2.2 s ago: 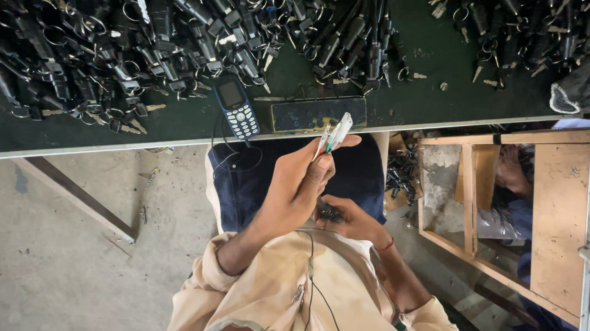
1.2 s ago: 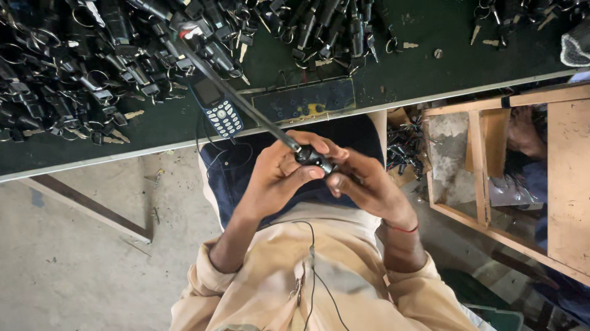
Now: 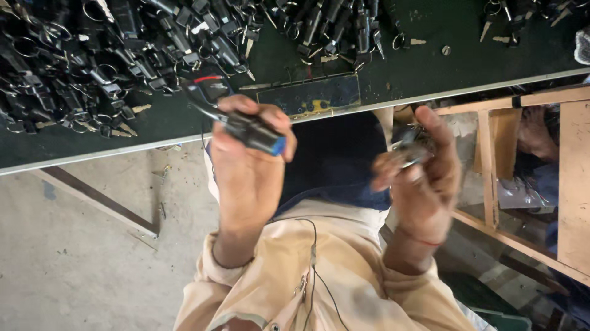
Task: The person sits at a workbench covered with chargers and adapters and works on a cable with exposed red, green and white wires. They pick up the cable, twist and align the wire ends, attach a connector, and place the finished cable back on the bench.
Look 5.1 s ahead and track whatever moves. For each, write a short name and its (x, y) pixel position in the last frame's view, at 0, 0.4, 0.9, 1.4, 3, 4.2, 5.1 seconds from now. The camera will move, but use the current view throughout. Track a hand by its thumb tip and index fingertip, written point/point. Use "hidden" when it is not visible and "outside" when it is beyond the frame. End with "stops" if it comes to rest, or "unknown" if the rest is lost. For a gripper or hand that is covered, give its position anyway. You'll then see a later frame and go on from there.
black ignition switch with cable: (255, 134) (282, 142) (282, 138) (276, 146) (295, 178) hidden hidden
pair of black-headed keys on a ring: (412, 147) (387, 139) (353, 142) (339, 142) hidden hidden hidden
left hand: (223, 146)/(250, 118) (248, 150)/(275, 123) (254, 149)/(278, 124) (258, 159)/(262, 125) (306, 197)/(312, 168) (312, 164)/(320, 141) (274, 96)/(300, 73)
right hand: (411, 168)/(422, 127) (372, 148)/(391, 139) (346, 161)/(361, 142) (346, 156)/(346, 139) (321, 176)/(312, 179) outside (306, 193)/(304, 177)

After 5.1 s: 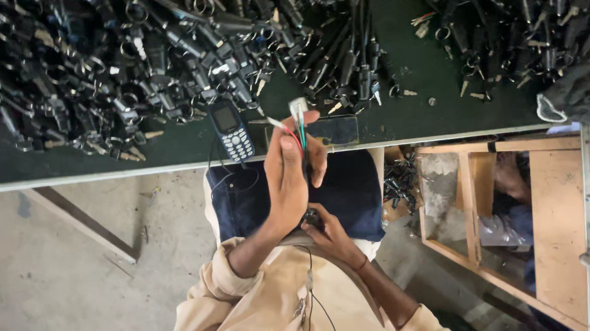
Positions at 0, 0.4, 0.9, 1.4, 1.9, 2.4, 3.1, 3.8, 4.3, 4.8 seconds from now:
black ignition switch with cable: (312, 216) (311, 218) (341, 193) (332, 186) (300, 195) (341, 176) (344, 185) (324, 182) (306, 207) (312, 207)
pair of black-headed keys on a ring: hidden hidden hidden hidden (359, 211) (421, 204) (383, 178) (348, 177) hidden hidden
left hand: (292, 139)/(315, 119) (312, 154)/(317, 133) (338, 191)/(342, 169) (329, 191)/(324, 172) (293, 209)/(269, 183) (324, 181)/(312, 158) (338, 198)/(316, 180) (309, 183)/(304, 168) (325, 170)/(326, 180) (326, 210)/(326, 201)
right hand: (304, 226)/(303, 210) (302, 227)/(300, 210) (336, 210)/(328, 202) (332, 204)/(333, 203) (367, 216)/(361, 209) (414, 205)/(443, 176) (372, 177)/(377, 153) (343, 186)/(338, 195) (312, 212)/(303, 228) (423, 165)/(405, 159)

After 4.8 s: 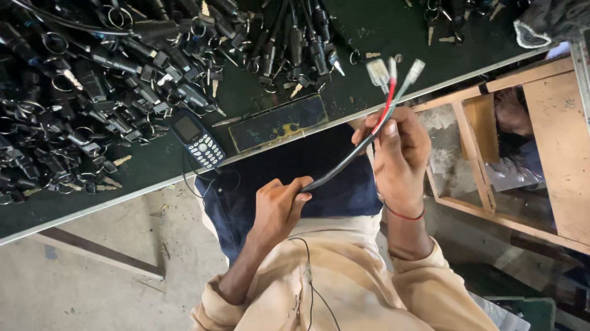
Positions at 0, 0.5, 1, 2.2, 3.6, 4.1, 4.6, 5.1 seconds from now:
black ignition switch with cable: (293, 193) (294, 193) (292, 190) (287, 190) (292, 196) (298, 194) (295, 200) (306, 194)
left hand: (312, 192)/(312, 183) (300, 180)/(310, 181) (273, 159)/(288, 144) (307, 189)/(316, 193) (280, 178)/(282, 174) (294, 180)/(289, 176) (294, 176)/(292, 167) (292, 159)/(296, 159)
right hand: (394, 124)/(376, 122) (345, 138)/(334, 125) (299, 212)/(298, 212) (308, 176)/(292, 175) (323, 160)/(304, 168) (319, 165)/(316, 163) (322, 163)/(315, 164) (308, 143)/(303, 146)

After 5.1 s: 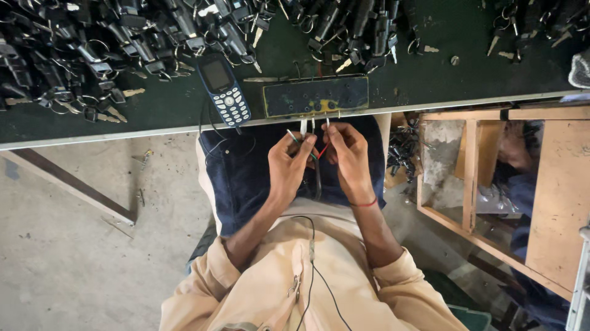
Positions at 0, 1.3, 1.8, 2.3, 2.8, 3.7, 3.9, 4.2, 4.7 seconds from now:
black ignition switch with cable: (316, 179) (321, 173) (317, 173) (318, 186) (311, 181) (324, 191) (317, 176) (332, 187) (326, 182)
left hand: (311, 140)/(314, 141) (315, 134)/(315, 137) (305, 133)/(303, 124) (308, 150)/(324, 155) (307, 151)/(309, 142) (332, 187)/(340, 149) (324, 174)/(326, 150) (330, 177)/(340, 182) (326, 163)/(327, 158)
right hand: (332, 128)/(325, 130) (328, 127)/(319, 132) (329, 128)/(321, 134) (336, 156)/(331, 153) (343, 153)/(334, 146) (346, 166)/(350, 156) (341, 163)/(346, 153) (378, 169)/(369, 161) (373, 155)/(361, 149)

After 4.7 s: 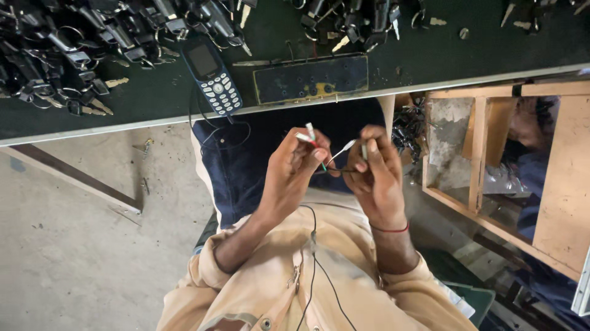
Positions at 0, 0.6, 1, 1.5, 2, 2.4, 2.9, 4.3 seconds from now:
black ignition switch with cable: (323, 171) (326, 168) (319, 168) (310, 165) (308, 159) (314, 162) (312, 162) (316, 167)
left hand: (322, 152)/(324, 146) (332, 159)/(328, 146) (334, 166)/(331, 150) (315, 128)/(316, 123) (317, 121)/(317, 117) (317, 120)/(316, 117) (317, 120)/(315, 117) (311, 120)/(311, 120)
right hand: (373, 141)/(360, 135) (349, 148)/(341, 136) (344, 137)/(347, 143) (343, 123)/(333, 116) (344, 118)/(333, 119) (338, 108)/(327, 116) (338, 103)/(325, 110) (323, 109)/(318, 113)

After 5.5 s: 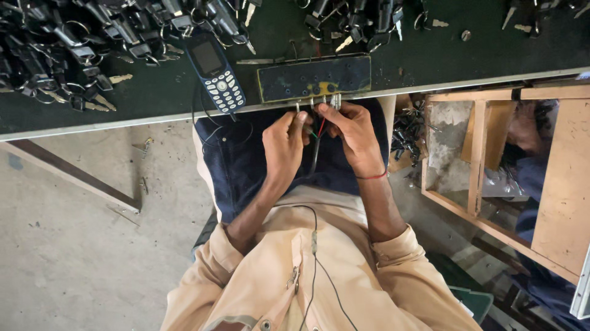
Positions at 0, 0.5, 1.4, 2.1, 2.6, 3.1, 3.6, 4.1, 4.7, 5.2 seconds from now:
black ignition switch with cable: (313, 161) (306, 164) (360, 180) (367, 171) (401, 176) (383, 165) (365, 151) (374, 152) (374, 142) (371, 139)
pair of black-headed keys on a ring: hidden hidden hidden (385, 171) (424, 178) (397, 171) (410, 160) (431, 142) (409, 140) (403, 126)
left hand: (306, 113)/(309, 120) (305, 108)/(307, 121) (277, 107)/(288, 114) (366, 178)/(359, 168) (404, 186)/(401, 158) (372, 172)/(375, 167) (381, 165)/(370, 156) (380, 163)/(386, 141) (380, 156)/(379, 136) (364, 155)/(372, 136)
right hand: (323, 106)/(318, 111) (328, 113)/(322, 116) (361, 186)/(359, 183) (387, 182)/(384, 173) (437, 189)/(426, 170) (400, 172)/(396, 181) (535, 166)/(526, 155) (426, 138)/(432, 122) (405, 132)/(406, 118) (397, 128)/(399, 113)

